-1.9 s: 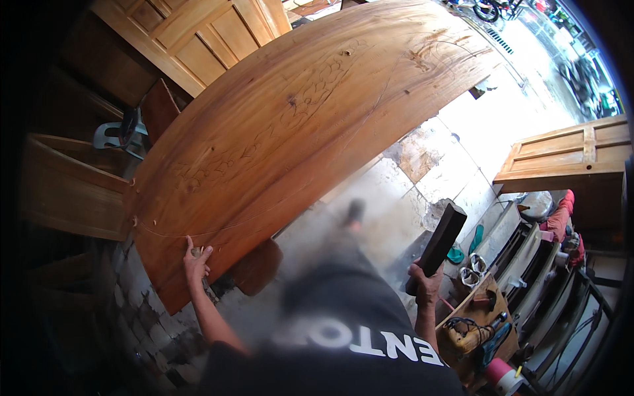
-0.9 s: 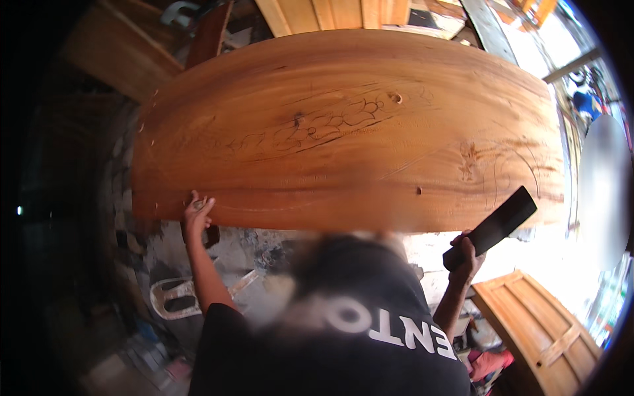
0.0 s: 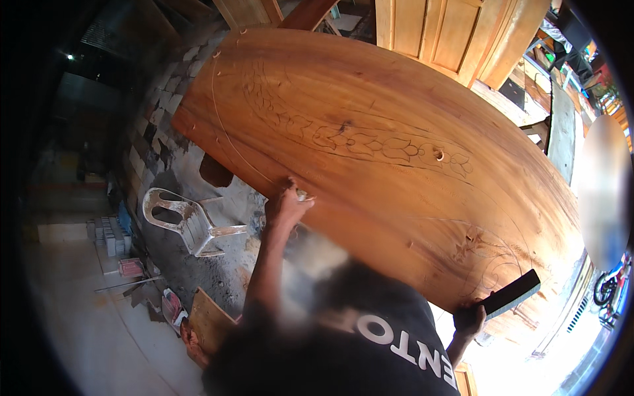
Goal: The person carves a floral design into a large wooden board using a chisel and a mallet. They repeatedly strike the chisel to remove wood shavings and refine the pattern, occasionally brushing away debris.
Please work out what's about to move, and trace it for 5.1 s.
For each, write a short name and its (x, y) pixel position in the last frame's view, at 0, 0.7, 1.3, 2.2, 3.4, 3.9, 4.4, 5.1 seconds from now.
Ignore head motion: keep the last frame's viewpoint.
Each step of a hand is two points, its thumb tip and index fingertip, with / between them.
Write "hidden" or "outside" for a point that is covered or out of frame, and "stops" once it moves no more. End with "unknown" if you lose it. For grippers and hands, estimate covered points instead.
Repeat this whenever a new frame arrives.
dark wooden block mallet: (501, 299) (500, 297) (511, 289) (511, 352) (487, 379) (541, 349) (554, 334) (567, 316)
wood-handled carving chisel: (299, 196) (459, 268) (469, 270) (489, 308) (531, 341) (547, 276) (548, 256) (546, 249)
left hand: (318, 204)/(291, 179) (490, 290)/(509, 263) (484, 285)/(493, 258) (486, 346)/(502, 336) (524, 362)/(537, 341) (566, 254)/(561, 242) (563, 234)/(554, 222) (561, 228)/(553, 214)
right hand: (483, 307)/(492, 293) (482, 307)/(473, 300) (490, 306)/(486, 299) (484, 346)/(485, 344) (471, 367)/(474, 367) (522, 355)/(527, 346) (530, 344)/(537, 334) (545, 336)/(551, 323)

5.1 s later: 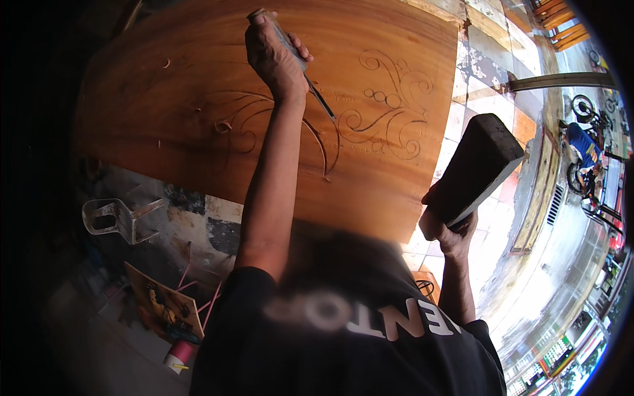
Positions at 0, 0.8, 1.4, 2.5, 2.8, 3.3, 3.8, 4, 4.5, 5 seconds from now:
dark wooden block mallet: (474, 175) (475, 115) outside outside outside outside outside outside outside outside
wood-handled carving chisel: (299, 62) (297, 64) (299, 61) (308, 67) (311, 68) (321, 67) (321, 71) (317, 72) (327, 73) (332, 78)
left hand: (257, 19)/(277, 18) (259, 23)/(280, 20) (301, 20)/(295, 28) (311, 20)/(303, 25) (316, 23)/(310, 24) (334, 25)/(323, 20) (331, 29)/(324, 30) (327, 29)/(319, 28) (342, 33)/(332, 31) (348, 36)/(341, 33)
right hand: (431, 218)/(439, 194) (436, 176)/(448, 129) (352, 8)/outside outside outside outside outside outside outside outside

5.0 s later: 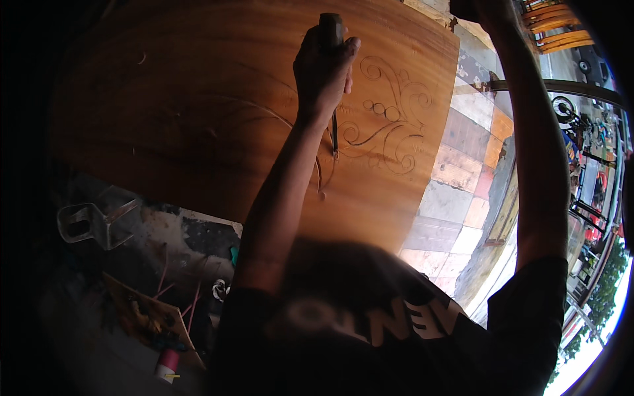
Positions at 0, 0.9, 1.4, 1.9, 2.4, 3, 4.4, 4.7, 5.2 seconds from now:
dark wooden block mallet: (463, 9) (457, 31) (378, 24) (407, 31) (473, 38) (501, 71) (438, 105) (484, 119) (441, 128)
wood-handled carving chisel: (333, 86) (347, 92) (348, 98) (352, 103) (356, 106) (370, 113) (372, 142) (381, 149) (378, 158)
left hand: (357, 42)/(346, 37) (382, 55)/(371, 43) (384, 61)/(372, 52) (385, 68)/(380, 65) (393, 73)/(387, 68) (416, 87)/(409, 81) (422, 132)/(418, 121) (429, 151)/(426, 138) (426, 158)/(422, 147)
right hand: outside (429, 17)/outside (437, 65)/(405, 13) (446, 57)/(446, 25) (469, 35)/(484, 18) (474, 63)/(485, 40) (460, 137)/(474, 98) (468, 146)/(493, 122) (447, 169)/(459, 132)

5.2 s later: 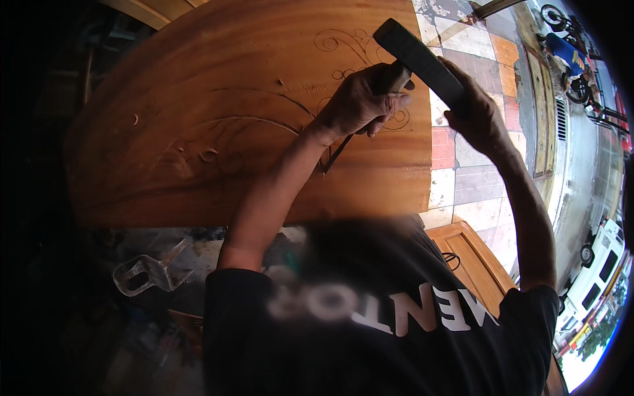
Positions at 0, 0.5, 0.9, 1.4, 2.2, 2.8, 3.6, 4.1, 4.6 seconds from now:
dark wooden block mallet: (424, 65) (484, 84) (485, 100) (468, 22) (408, 97) (390, 127) (403, 114) (407, 115) (395, 122)
wood-handled carving chisel: (365, 117) (372, 126) (305, 103) (300, 106) (206, 199) hidden hidden hidden (244, 222)
left hand: (410, 98)/(407, 90) (426, 119)/(424, 106) (318, 41)/(348, 39) (301, 48)/(303, 50) (225, 187)/(208, 180) (263, 218)/(225, 204) (267, 212)/(240, 185) (269, 215)/(237, 191) (262, 221)/(235, 205)
right hand: (450, 106)/(443, 62) (467, 118)/(491, 82) (466, 132)/(494, 101) (438, 63)/(464, 18) (411, 136)/(422, 87) (407, 152)/(402, 112) (403, 137)/(418, 96) (407, 139)/(423, 98) (398, 142)/(416, 104)

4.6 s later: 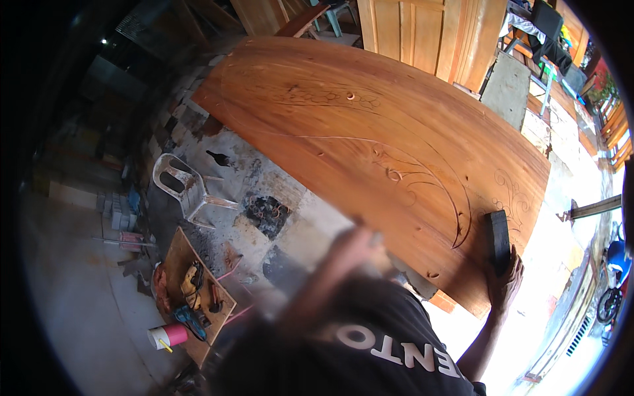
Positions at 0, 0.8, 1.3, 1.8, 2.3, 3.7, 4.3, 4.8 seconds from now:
dark wooden block mallet: (498, 249) (431, 120) (499, 249) (514, 310) (467, 352) (474, 372) (476, 318) (488, 344)
wood-handled carving chisel: (365, 238) (384, 208) (393, 200) (446, 253) (466, 269) (478, 258) (474, 256) (479, 251)
left hand: (381, 247)/(368, 221) (414, 229)/(422, 208) (417, 229)/(431, 215) (448, 297)/(457, 277) (455, 313)/(468, 295) (483, 302)/(483, 278) (479, 293)/(480, 278) (486, 295)/(482, 272)
right hand: (491, 264)/(516, 246) (334, 170)/(290, 188) (490, 253)/(516, 242) (523, 316)/(515, 306) (440, 336)/(451, 341) (465, 352)/(472, 354) (451, 317)/(468, 322) (465, 335)/(475, 338)

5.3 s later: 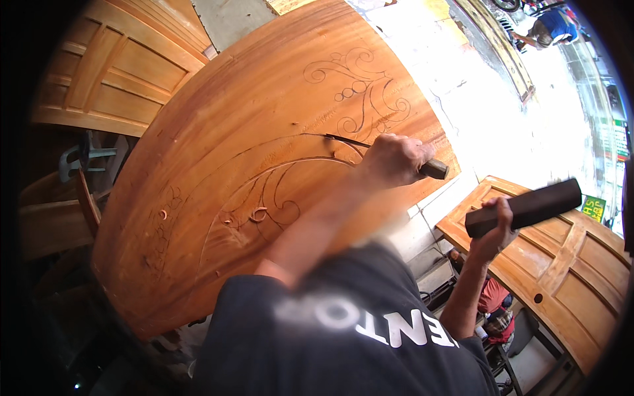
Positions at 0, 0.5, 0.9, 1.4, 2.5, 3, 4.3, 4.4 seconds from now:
dark wooden block mallet: (523, 209) (511, 204) (519, 205) (453, 161) (518, 166) (521, 170) (510, 148) (433, 128)
wood-handled carving chisel: (386, 153) (389, 145) (384, 146) (381, 141) (369, 138) (368, 132) (358, 125) (349, 125)
left hand: (444, 168)/(417, 160) (449, 155)/(423, 149) (445, 155)/(415, 149) (433, 145)/(413, 142) (432, 144)/(404, 138) (413, 131)/(406, 127) (416, 119)/(395, 115) (408, 120)/(389, 116)
right hand: (493, 200)/(495, 195) (477, 193)/(484, 185) (493, 195)/(491, 184) (434, 186)/(452, 167) (495, 169)/(491, 167) (486, 160)/(485, 156) (492, 152)/(487, 142) (422, 159)/(428, 139)

